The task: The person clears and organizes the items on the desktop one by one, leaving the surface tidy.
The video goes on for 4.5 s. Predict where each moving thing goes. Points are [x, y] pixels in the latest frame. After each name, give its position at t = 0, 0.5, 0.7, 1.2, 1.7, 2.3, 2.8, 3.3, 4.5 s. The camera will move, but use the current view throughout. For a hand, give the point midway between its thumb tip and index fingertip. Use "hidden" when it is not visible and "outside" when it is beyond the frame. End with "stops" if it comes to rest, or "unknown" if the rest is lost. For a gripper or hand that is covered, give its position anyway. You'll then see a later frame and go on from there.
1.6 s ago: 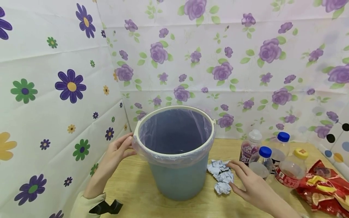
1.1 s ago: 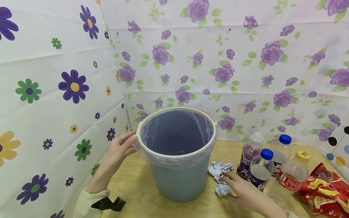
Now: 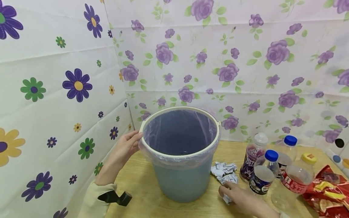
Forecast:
crumpled white paper ball: [227, 197] [228, 187] [228, 182] [231, 174] [232, 167] [234, 157] [234, 148] [232, 141] [217, 126]
right hand: [221, 197] [221, 185] [221, 181] [223, 171] [226, 164] [229, 154] [229, 146] [228, 138] [214, 124]

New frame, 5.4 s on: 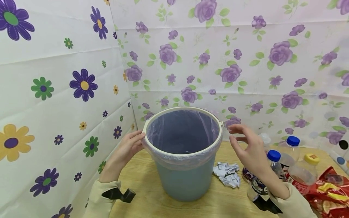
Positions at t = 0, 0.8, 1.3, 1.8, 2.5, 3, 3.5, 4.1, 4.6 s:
crumpled white paper ball: [231, 180] [231, 180] [226, 179] [226, 180] [227, 180] [226, 172] [227, 164] [232, 158] [237, 148]
right hand: [226, 131] [220, 160] [221, 177] unknown

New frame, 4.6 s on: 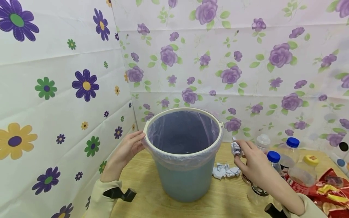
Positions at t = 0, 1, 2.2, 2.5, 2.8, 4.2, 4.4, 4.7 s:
crumpled white paper ball: [236, 148] [234, 129] [194, 147] hidden hidden hidden hidden hidden
right hand: [231, 147] [229, 129] [209, 126] [222, 125] [227, 132] [214, 165] [212, 167] [211, 169]

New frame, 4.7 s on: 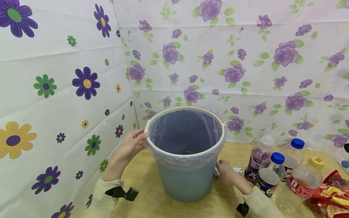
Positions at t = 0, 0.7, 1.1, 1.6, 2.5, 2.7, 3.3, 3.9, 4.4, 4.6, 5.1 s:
crumpled white paper ball: [217, 171] [221, 170] [224, 161] [228, 156] [238, 140] [240, 137] [240, 130] [232, 121] [224, 113] [221, 112] [203, 132]
right hand: [213, 169] [217, 169] [219, 158] [221, 152] [232, 137] [234, 134] [232, 126] [224, 118] [215, 112] [211, 112] [199, 114]

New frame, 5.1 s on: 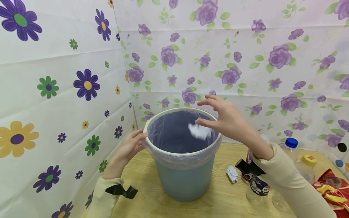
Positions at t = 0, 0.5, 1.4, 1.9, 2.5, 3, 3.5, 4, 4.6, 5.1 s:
crumpled white paper ball: [232, 174] [232, 174] [232, 174] [232, 174] [232, 170] [231, 167] [228, 170] [224, 172] [225, 168] [227, 163]
right hand: [196, 114] [215, 117] [225, 145] [222, 156] [220, 165] [221, 170] [220, 170] [220, 170] [221, 166] [223, 160]

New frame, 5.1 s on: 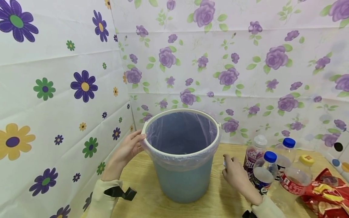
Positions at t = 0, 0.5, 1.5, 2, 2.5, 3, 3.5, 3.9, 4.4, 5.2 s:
crumpled white paper ball: [225, 163] [227, 157] [231, 147] [233, 140] [233, 128] [225, 121] [214, 120] [204, 121] hidden hidden
right hand: [222, 161] [224, 154] [226, 144] [227, 136] [226, 126] [218, 117] [205, 118] [195, 119] [202, 123] [243, 133]

